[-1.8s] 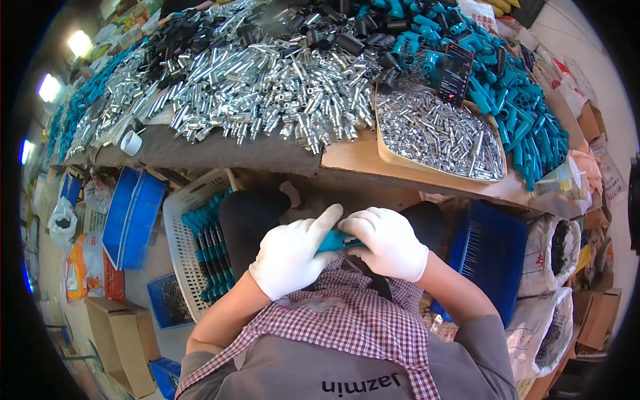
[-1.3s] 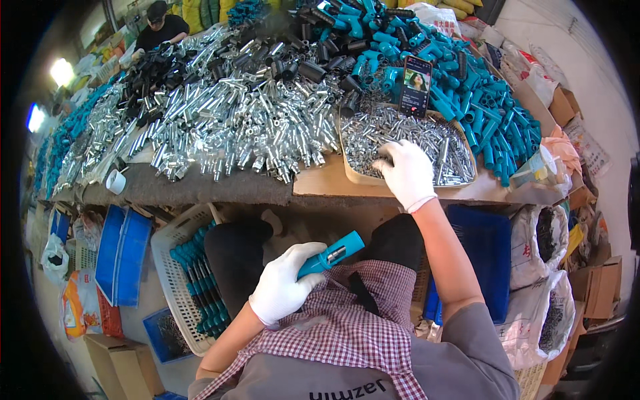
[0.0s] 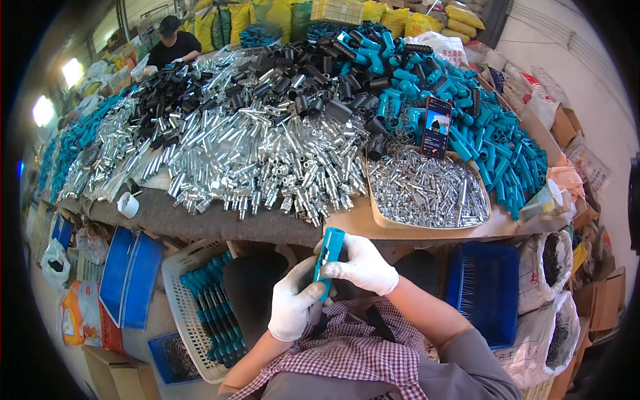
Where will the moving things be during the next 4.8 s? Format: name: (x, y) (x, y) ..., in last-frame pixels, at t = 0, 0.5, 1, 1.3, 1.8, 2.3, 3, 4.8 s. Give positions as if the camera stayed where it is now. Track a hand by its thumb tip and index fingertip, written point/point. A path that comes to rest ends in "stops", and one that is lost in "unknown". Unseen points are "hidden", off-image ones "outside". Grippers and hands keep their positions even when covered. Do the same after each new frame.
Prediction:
teal tube with metal shaft: (326, 266) (309, 258) (312, 259) (307, 255) (310, 260) (317, 268) (308, 266) (330, 289)
left hand: (324, 283)/(322, 260) (301, 271)/(311, 245) (308, 273)/(309, 246) (299, 269)/(309, 242) (308, 276)/(309, 244) (307, 284)/(317, 253) (294, 274)/(309, 249) (325, 306)/(340, 269)
right hand: (320, 272)/(320, 247) (309, 253)/(304, 235) (309, 262)/(306, 238) (309, 253)/(301, 229) (314, 264)/(304, 236) (324, 273)/(310, 244) (375, 177)/(372, 173) (389, 188)/(381, 187)

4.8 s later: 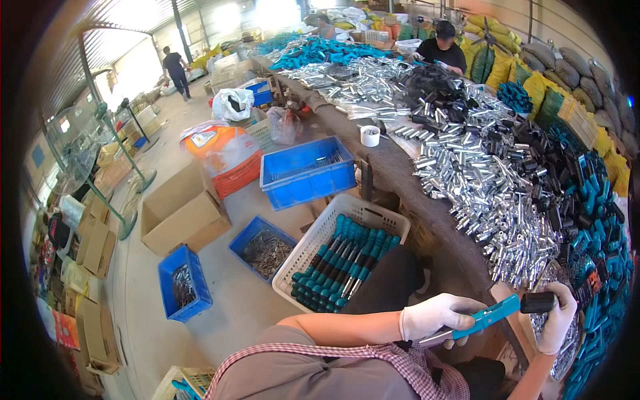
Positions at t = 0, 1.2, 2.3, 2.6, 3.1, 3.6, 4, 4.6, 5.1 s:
teal tube with metal shaft: (478, 320) (482, 343) (488, 327) (468, 322) (483, 310) (479, 268) (482, 269) (487, 270) (491, 302)
black plastic sleeve: (537, 302) (486, 342) (492, 326) (476, 324) (485, 310) (479, 268) (482, 268) (488, 267) (495, 301)
metal coil spring: hidden hidden (519, 333) (514, 321) (505, 305) (489, 253) (492, 253) (498, 252) (517, 296)
left hand: (475, 324)/(488, 316) (489, 355)/(480, 336) (495, 341)/(485, 318) (473, 349)/(481, 309) (490, 322)/(482, 302) (476, 280)/(487, 263) (501, 268)/(480, 269) (492, 271)/(487, 265) (495, 314)/(488, 290)
right hand: (550, 295)/(546, 290) (511, 349)/(521, 332) (525, 340)/(526, 331) (508, 328)/(507, 316) (606, 311)/(607, 310) unknown

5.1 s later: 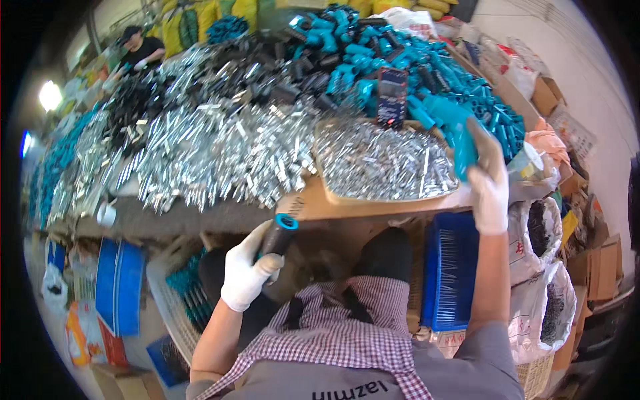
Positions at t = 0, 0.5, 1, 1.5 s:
teal tube with metal shaft: (275, 243) (245, 300) (263, 313) (270, 333)
black plastic sleeve: (278, 237) (253, 292) (279, 305) (292, 322)
metal coil spring: (296, 207) (274, 267) hidden hidden
teal pistol-grip handle: (455, 128) (329, 253) (338, 290) (343, 280)
left hand: (277, 260)/(273, 227) (265, 318)/(247, 274) (279, 328)/(273, 286) (277, 332)/(296, 324)
right hand: (466, 166)/(467, 128) (376, 287)/(346, 235) (333, 306)/(314, 267) (340, 311)/(324, 312)

